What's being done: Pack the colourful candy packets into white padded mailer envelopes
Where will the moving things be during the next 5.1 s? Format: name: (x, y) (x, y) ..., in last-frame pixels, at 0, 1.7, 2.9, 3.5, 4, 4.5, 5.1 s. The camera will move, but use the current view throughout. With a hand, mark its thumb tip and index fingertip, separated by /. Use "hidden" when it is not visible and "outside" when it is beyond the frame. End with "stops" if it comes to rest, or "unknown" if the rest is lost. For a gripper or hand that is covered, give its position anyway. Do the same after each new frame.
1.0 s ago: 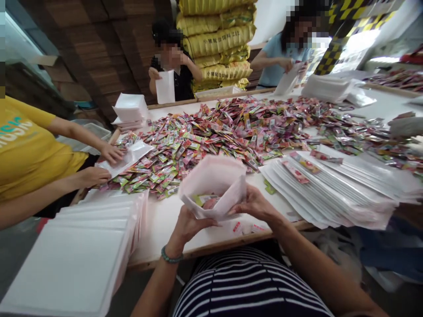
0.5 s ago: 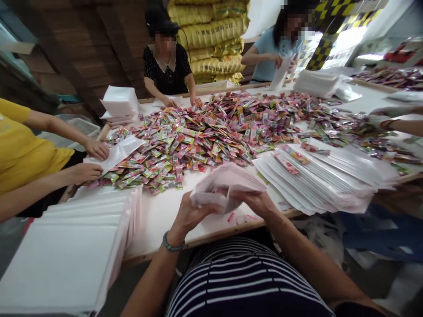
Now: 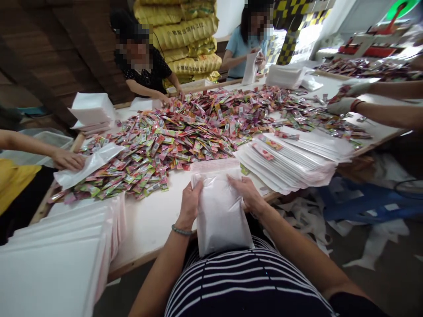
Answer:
white padded mailer envelope: (221, 210) (209, 206) (218, 215) (213, 219) (213, 214) (231, 166) hidden
left hand: (204, 180)/(204, 180) (193, 180)/(189, 178) (189, 207)/(187, 198) (195, 220)/(195, 222) (193, 213)/(194, 218) unknown

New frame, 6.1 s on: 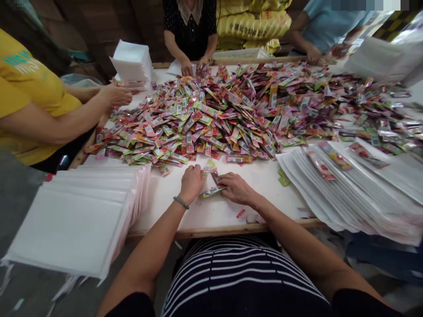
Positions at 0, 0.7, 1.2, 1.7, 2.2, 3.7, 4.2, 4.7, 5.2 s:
white padded mailer envelope: (66, 229) (66, 229) (66, 229) (66, 229) (66, 229) (66, 229) (66, 229) (66, 229) (59, 242)
bunch of colourful candy packets: (211, 187) (221, 191) (219, 200) (225, 204) (219, 209) (218, 204) (215, 206) (203, 205) (206, 212)
left hand: (201, 176)/(199, 172) (206, 205)/(211, 209) (212, 198)/(217, 182) (221, 213)/(224, 199) (214, 218)/(217, 205) (223, 224)/(219, 185) (216, 222)/(213, 188) (200, 212)/(198, 186) (107, 248)/(97, 233)
right hand: (222, 191)/(217, 188) (235, 186)/(228, 183) (222, 187)/(218, 189) (228, 170)/(225, 169) (239, 173)/(235, 174) (224, 184)/(218, 170) (227, 199)/(226, 200) (207, 224)/(195, 196) (218, 213)/(200, 211)

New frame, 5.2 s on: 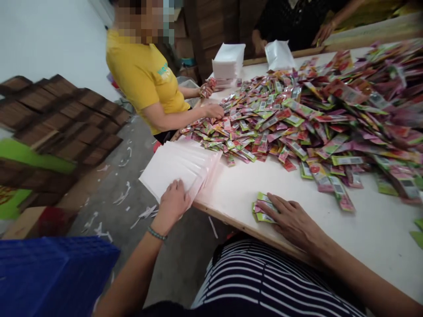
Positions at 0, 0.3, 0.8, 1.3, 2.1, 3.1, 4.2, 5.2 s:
white padded mailer envelope: (169, 176) (175, 179) (257, 166) (264, 160) (295, 164) (270, 234) (259, 206) (259, 206)
bunch of colourful candy packets: (264, 209) (268, 207) (313, 192) (308, 184) (293, 164) hidden hidden hidden
left hand: (185, 194)/(181, 182) (175, 181)/(179, 173) (277, 188)/(280, 186) (293, 189)/(300, 179) (278, 149)/(274, 139) (279, 205)/(299, 210) (291, 180)/(296, 183) (309, 191)/(315, 184)
right hand: (278, 217)/(257, 204) (281, 213)/(263, 200) (316, 197)/(315, 176) (294, 191)/(288, 190) (332, 176)/(316, 183) (317, 158)/(317, 157) (349, 169)/(349, 165) (358, 165)/(343, 160)

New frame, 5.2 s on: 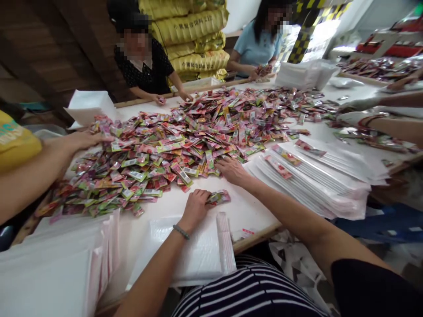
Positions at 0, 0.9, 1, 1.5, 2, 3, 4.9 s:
white padded mailer envelope: (185, 251) (185, 251) (185, 251) (185, 251) (185, 251) (185, 251) (195, 201)
bunch of colourful candy packets: (217, 197) (222, 204) (223, 204) (224, 205) (222, 206) (214, 198) (188, 201)
left hand: (213, 205)/(213, 198) (209, 209)/(218, 197) (210, 211)/(219, 201) (210, 209)/(219, 202) (209, 210)/(213, 189) (209, 204)/(206, 182) (203, 213)/(185, 182)
right hand: (222, 172)/(216, 172) (207, 164)/(202, 165) (209, 163)/(205, 163) (212, 170)/(214, 170) (200, 176)/(201, 177) (218, 207)/(208, 193) (208, 243)/(208, 194)

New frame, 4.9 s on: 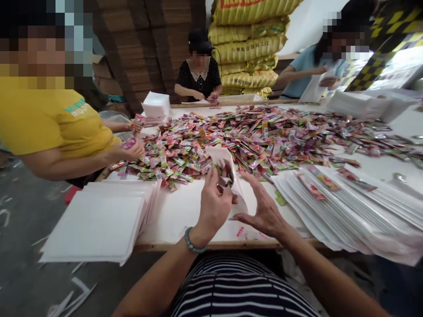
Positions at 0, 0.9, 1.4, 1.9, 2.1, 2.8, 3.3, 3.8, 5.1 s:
white padded mailer envelope: (226, 180) (241, 174) (241, 188) (256, 227) (258, 229) (260, 226) (257, 234) (258, 231) (259, 239)
bunch of colourful candy packets: (223, 175) (240, 172) (241, 186) hidden hidden hidden hidden hidden hidden
left hand: (233, 187)/(225, 161) (234, 193)/(228, 184) (239, 194)/(237, 181) (244, 185)/(240, 185) (247, 185)/(245, 183) (249, 183)/(246, 183) (246, 200)/(242, 195) (230, 207)/(246, 203) (221, 212)/(234, 205)
right hand: (231, 211)/(240, 175) (247, 190)/(247, 187) (256, 187)/(253, 184) unknown

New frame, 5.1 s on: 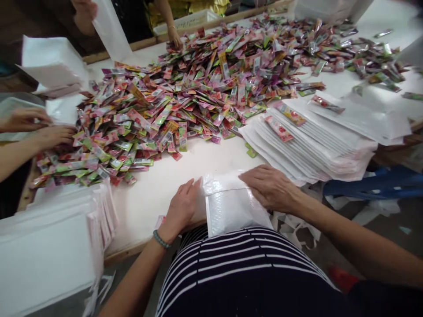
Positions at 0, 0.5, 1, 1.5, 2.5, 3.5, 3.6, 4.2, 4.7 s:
white padded mailer envelope: (233, 204) (235, 208) (244, 140) hidden hidden hidden hidden hidden hidden
bunch of colourful candy packets: hidden hidden hidden hidden (164, 185) (179, 210) (180, 208) (179, 211) (185, 209)
left hand: (190, 195)/(202, 182) (215, 188)/(208, 193) (184, 179)/(182, 175) unknown

